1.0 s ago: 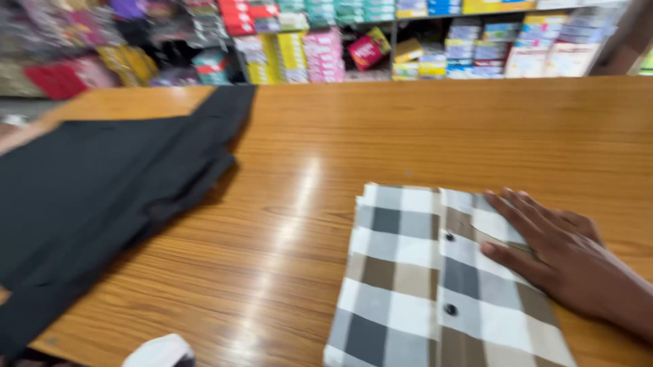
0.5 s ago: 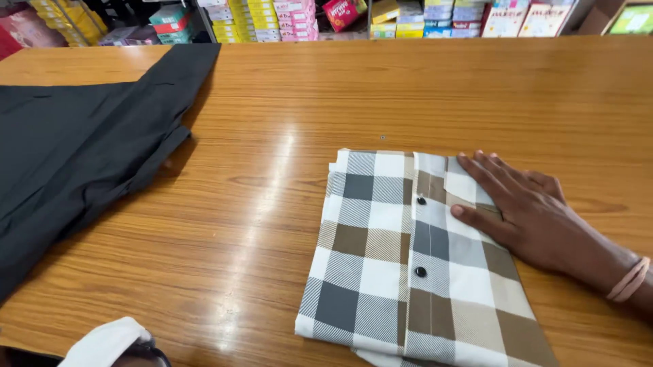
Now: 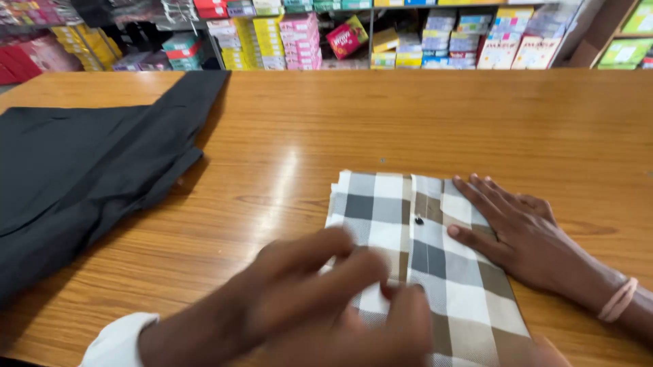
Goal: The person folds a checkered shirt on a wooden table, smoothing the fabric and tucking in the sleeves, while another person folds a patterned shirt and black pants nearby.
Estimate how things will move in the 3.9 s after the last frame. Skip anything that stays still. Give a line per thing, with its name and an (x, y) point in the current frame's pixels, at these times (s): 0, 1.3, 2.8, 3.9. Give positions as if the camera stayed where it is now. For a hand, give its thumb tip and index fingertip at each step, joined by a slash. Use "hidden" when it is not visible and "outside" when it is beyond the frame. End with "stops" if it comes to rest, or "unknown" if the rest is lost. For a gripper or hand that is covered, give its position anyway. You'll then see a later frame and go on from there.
checkered shirt: (423, 267) (423, 267) (423, 253) (398, 183)
left hand: (410, 284)/(473, 297) (377, 231)/(390, 186) (402, 258)/(392, 190) (369, 232)/(390, 202)
right hand: (459, 235)/(462, 179) (429, 253)/(412, 197) (427, 283)/(412, 205) (448, 235)/(452, 201)

